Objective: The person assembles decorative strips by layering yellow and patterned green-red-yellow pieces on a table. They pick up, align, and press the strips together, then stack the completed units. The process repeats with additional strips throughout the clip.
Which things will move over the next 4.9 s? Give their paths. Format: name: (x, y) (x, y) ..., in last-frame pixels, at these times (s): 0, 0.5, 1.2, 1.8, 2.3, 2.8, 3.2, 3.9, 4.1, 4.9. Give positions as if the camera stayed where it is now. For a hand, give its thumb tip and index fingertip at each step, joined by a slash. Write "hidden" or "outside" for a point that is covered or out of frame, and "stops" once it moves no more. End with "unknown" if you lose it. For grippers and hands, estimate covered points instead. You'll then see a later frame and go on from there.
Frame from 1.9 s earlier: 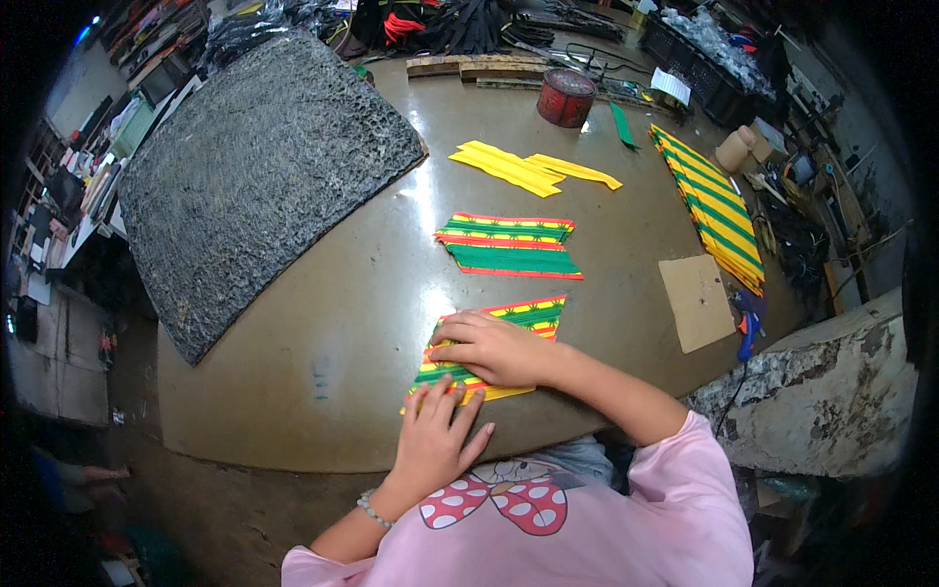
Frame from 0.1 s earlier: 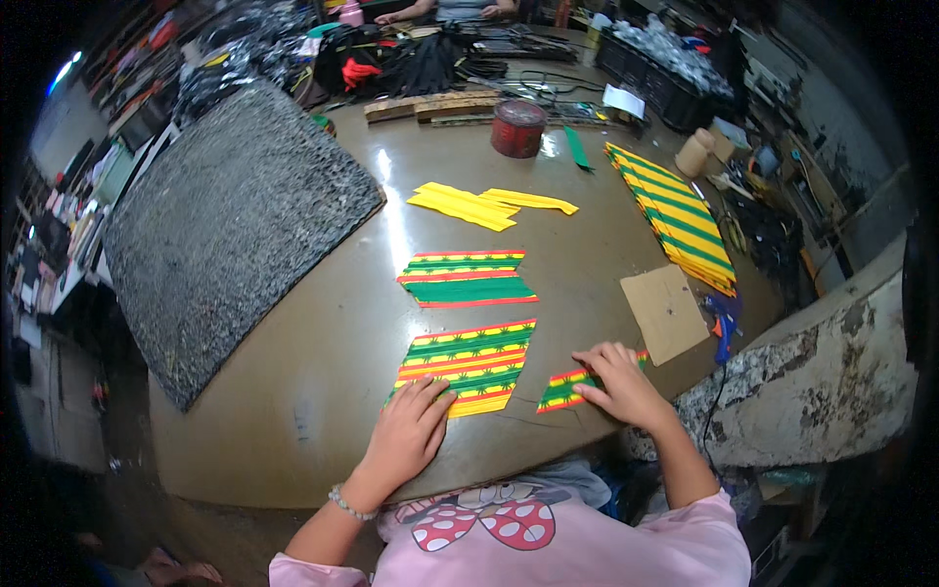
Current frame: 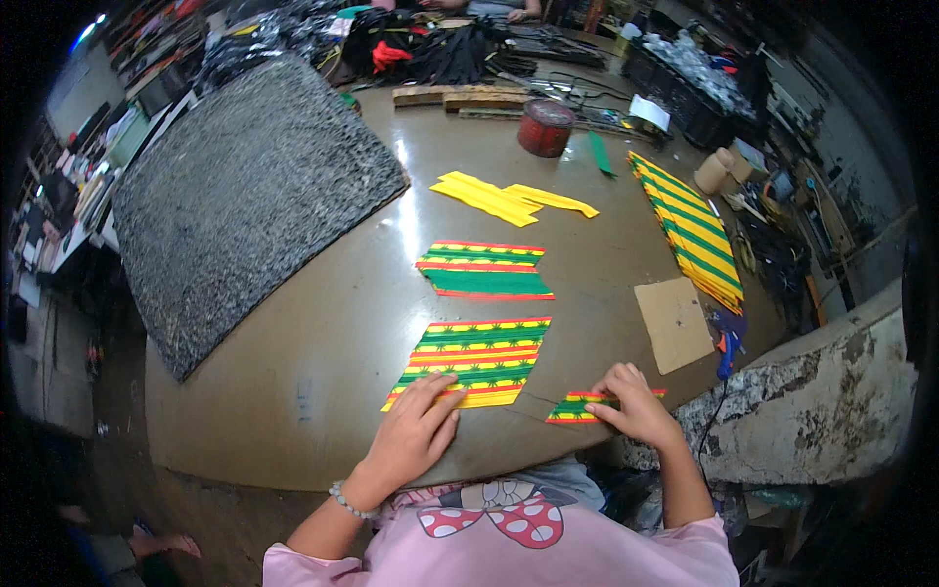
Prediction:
green, yellow and red striped panel: (472, 362) (468, 363) (468, 363) (471, 363) (467, 368) (467, 369) (471, 371) (470, 370) (469, 371) (433, 397)
green-red-yellow patterned strip: (602, 406) (450, 437) (440, 420) (441, 421) (443, 420) (447, 417) (451, 419) (446, 416) (446, 417) hidden
left hand: (460, 418)/(466, 393) (410, 431)/(405, 429) (392, 413)/(383, 422) (407, 440)/(414, 406) (411, 436)/(421, 405) (436, 432)/(437, 401) (440, 438)/(450, 407) (468, 435)/(475, 402) (469, 436)/(482, 401) (485, 457)/(470, 420)
right hand: (587, 411)/(594, 397) (453, 425)/(464, 418) (426, 409)/(449, 407) (439, 406)/(464, 404) (457, 404)/(479, 405) (480, 400)/(501, 398) (492, 400)/(507, 400) (509, 402)/(523, 404) (508, 402)/(522, 404) (488, 419)/(476, 396)

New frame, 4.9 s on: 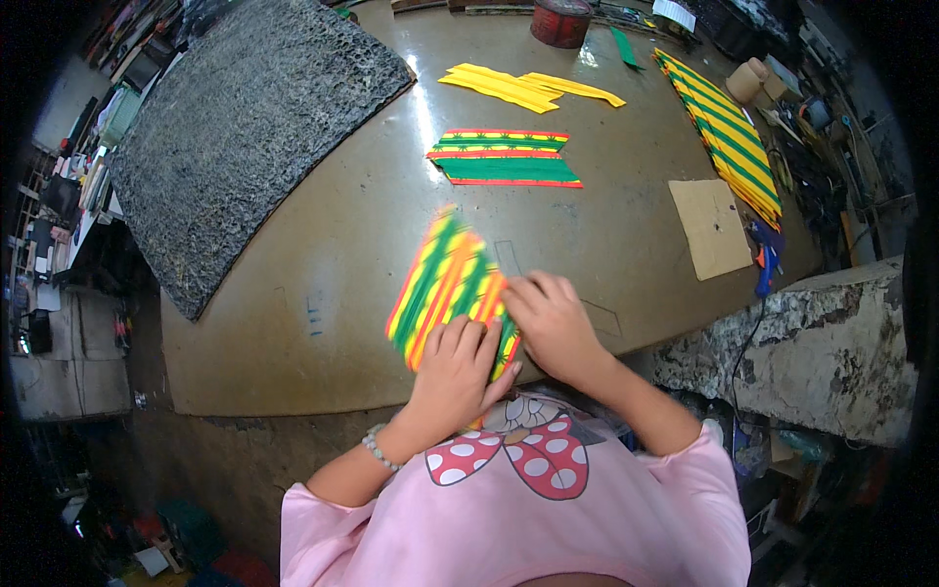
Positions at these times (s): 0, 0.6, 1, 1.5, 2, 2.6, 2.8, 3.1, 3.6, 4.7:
green, yellow and red striped panel: (452, 298) (352, 314) (384, 316) (384, 316) (384, 316) (384, 316) (384, 316) (384, 316) (383, 314) (473, 212)
green-red-yellow patterned strip: (506, 172) (504, 170) (504, 164) (510, 124) (513, 115) (469, 86) (441, 94) (518, 121) (626, 219) (572, 274)
green-red-yellow patterned strip: (499, 144) (499, 144) (501, 142) (536, 122) (553, 119) (618, 110) (730, 125) (656, 173) (660, 164) (660, 164)
left hand: (510, 365)/(493, 323) (417, 278)/(391, 241) (435, 172)/(442, 144) (480, 118)/(478, 110) (516, 69)/(518, 68) (430, 51)/(448, 52) (393, 43)/(410, 40) (494, 109)/(504, 88) (371, 329)/(386, 305) (449, 255)/(449, 226)
right hand: (514, 322)/(499, 296) (481, 190)/(481, 170) (486, 174)/(492, 164) (522, 110)/(523, 111) (544, 73)/(533, 69) (652, 67)/(636, 59) (734, 95)/(721, 84) (646, 125)/(630, 115) (602, 222)/(603, 202) (560, 263)/(566, 253)

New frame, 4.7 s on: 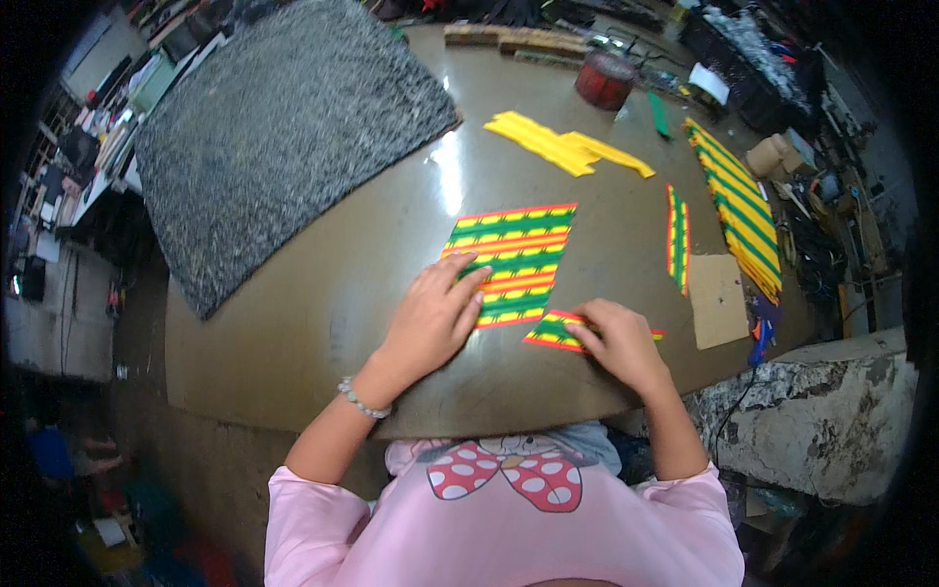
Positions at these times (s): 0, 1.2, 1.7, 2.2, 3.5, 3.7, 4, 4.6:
green, yellow and red striped panel: (503, 264) (474, 361) (474, 361) (474, 361) (520, 391) (540, 407) (540, 403) (476, 372)
green-red-yellow patterned strip: (587, 335) (637, 265) stops
yellow strip: (538, 148) (524, 208) (727, 225) (498, 253) (479, 261) (502, 285) (518, 299) (516, 302)
yellow strip: (549, 138) (515, 196) (474, 187) (462, 194) stops
yellow strip: (609, 153) (577, 176) (553, 187) (538, 183) stops
left hand: (476, 303)/(479, 275) (449, 225)/(472, 212) (406, 223)/(424, 202) (442, 289)/(444, 271) (488, 283)/(496, 265) (515, 302)/(512, 285) (482, 300)/(483, 282) (442, 315)/(447, 305)
right hand: (576, 323)/(582, 313) (490, 233)/(488, 221) (760, 222)/(751, 208) (487, 305)/(489, 275) (550, 344)/(545, 336) (570, 364)/(566, 354) (565, 356)/(567, 346) (482, 318)/(495, 319)

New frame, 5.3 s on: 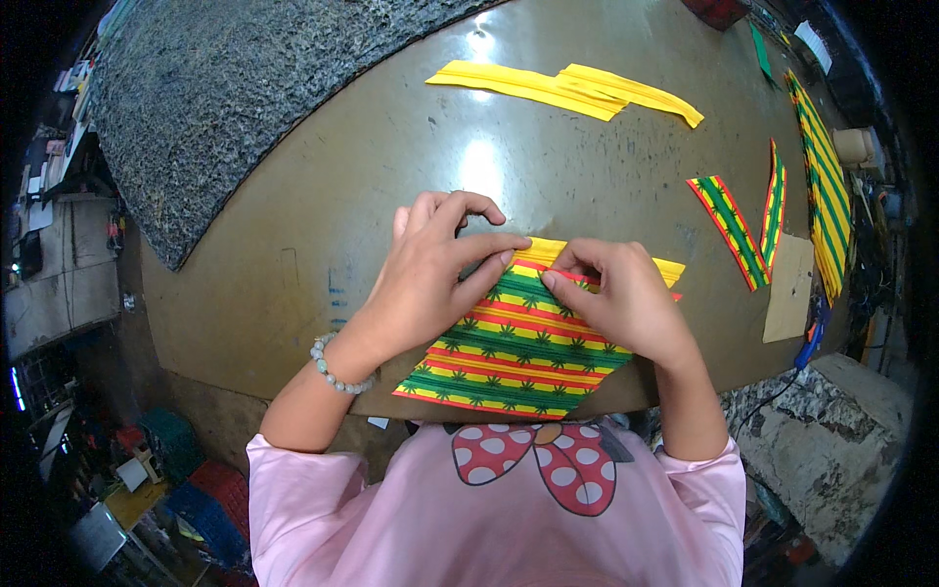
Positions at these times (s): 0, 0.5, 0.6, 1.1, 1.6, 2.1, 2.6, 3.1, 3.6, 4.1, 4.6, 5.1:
green, yellow and red striped panel: (528, 338) (529, 338) (528, 338) (530, 335) (534, 333) (554, 328) (556, 327) (541, 322) (547, 317) (547, 312) (576, 249) (596, 259)
green-red-yellow patterned strip: (732, 229) (732, 229) (732, 229) (732, 229) (732, 229) (732, 229) (732, 229) (732, 229) (732, 229) (732, 229) (732, 229) (734, 281)
yellow strip: (590, 258) (591, 258) (591, 259) (586, 254) (583, 253) (587, 250) (589, 252) (585, 245) (590, 249) (598, 245) (512, 285) (564, 339)
left hand: (497, 265)/(517, 245) (497, 269)/(515, 245) (498, 270)/(515, 245) (498, 268)/(520, 254) (483, 284)/(529, 268) (538, 320)/(572, 271) (542, 316)/(581, 265) (580, 309)/(612, 265) (577, 311)/(602, 264) (580, 304)/(619, 266) (528, 355)/(546, 298) (520, 361)/(526, 327)
right hand: (547, 279)/(562, 278) (545, 275)/(566, 271) (544, 275)/(567, 272) (583, 273)/(609, 278) (589, 267)/(612, 273) (587, 265)/(613, 269) (627, 275)/(643, 277) (628, 271)/(644, 272) (647, 273)/(662, 288) (660, 298)/(666, 272) (573, 180)/(551, 146) (739, 272)/(733, 260)

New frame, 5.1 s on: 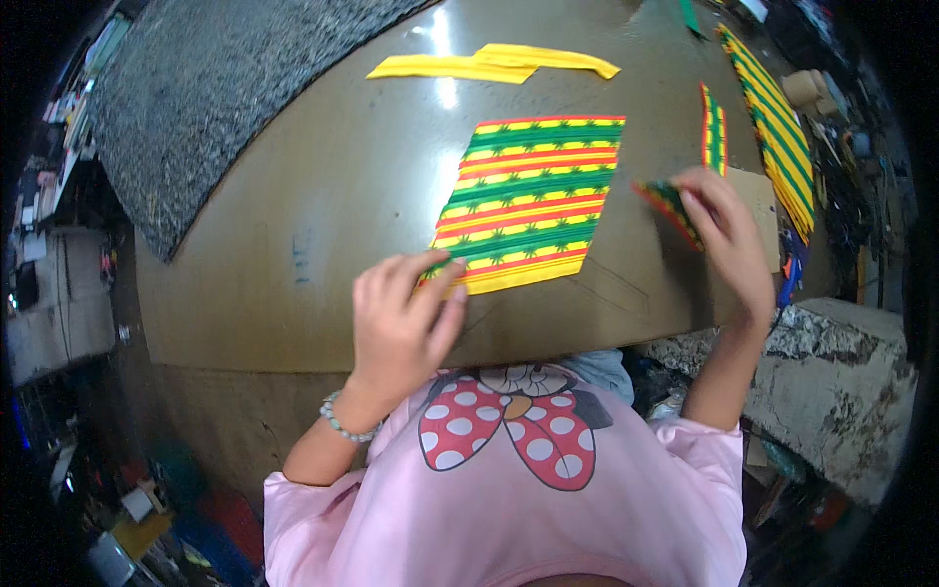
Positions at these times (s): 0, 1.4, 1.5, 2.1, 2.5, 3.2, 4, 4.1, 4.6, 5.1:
green, yellow and red striped panel: (528, 203) (522, 209) (522, 209) (527, 211) (523, 215) (525, 215) (520, 221) stops
green-red-yellow patterned strip: (678, 210) (478, 311) (478, 312) (482, 313) (482, 312) stops
left hand: (468, 305)/(467, 267) (416, 309)/(408, 320) (414, 309)/(407, 320) (449, 337)/(445, 304) (459, 337)/(457, 297) (475, 333)/(467, 289) (510, 332)/(508, 284) (508, 331)/(507, 282) (540, 316)/(531, 279) (530, 316)/(534, 280)
right hand: (678, 198)/(672, 189) (464, 295)/(501, 286) (463, 294)/(499, 285) (461, 295)/(497, 286) (496, 287)/(525, 285) (511, 282)/(539, 279) (554, 275)/(575, 274) (554, 275)/(575, 273) (563, 273)/(588, 269) (580, 272)/(601, 255)

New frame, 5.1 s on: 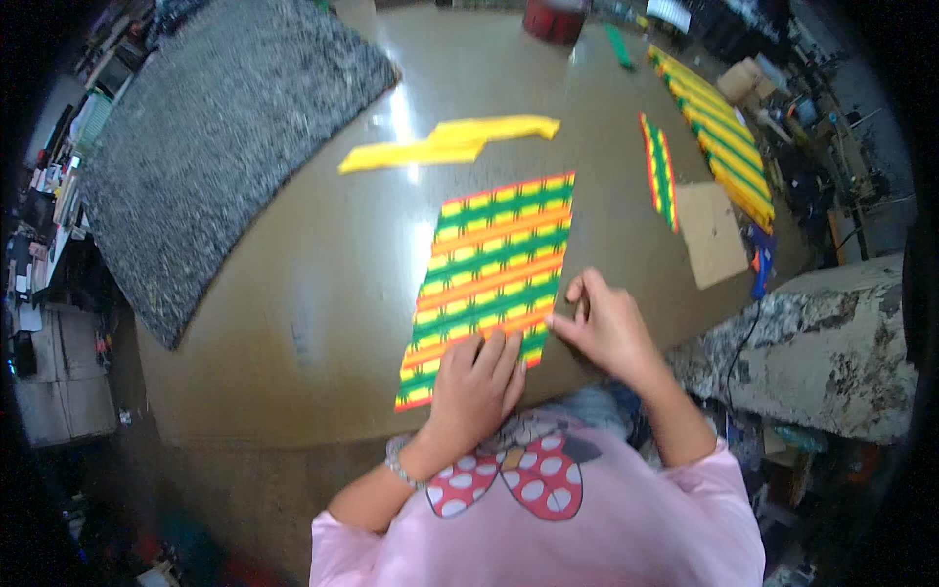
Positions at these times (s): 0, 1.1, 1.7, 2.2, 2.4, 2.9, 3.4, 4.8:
green, yellow and red striped panel: (489, 282) (511, 331) (496, 382) (490, 379) (487, 371) (502, 380) (482, 380) (482, 371)
yellow strip: (411, 153) (411, 153) (427, 221) (433, 213) (437, 230) (463, 270) (500, 282) (499, 288)
yellow strip: (496, 129) (496, 129) (484, 161) (456, 163) stops
left hand: (517, 369)/(513, 335) (553, 376)/(555, 331) (401, 265)/(395, 238) (440, 210)/(457, 192) (441, 222)/(452, 200) (392, 278)/(388, 253) (436, 310)/(438, 288) (434, 322)/(436, 305)
right hand: (555, 320)/(572, 301) (559, 277)/(561, 255) (521, 317)/(524, 309) (501, 311)/(504, 299) (493, 291)/(496, 280) (526, 304)/(529, 297) (480, 315)/(493, 308) (474, 314)/(494, 305)

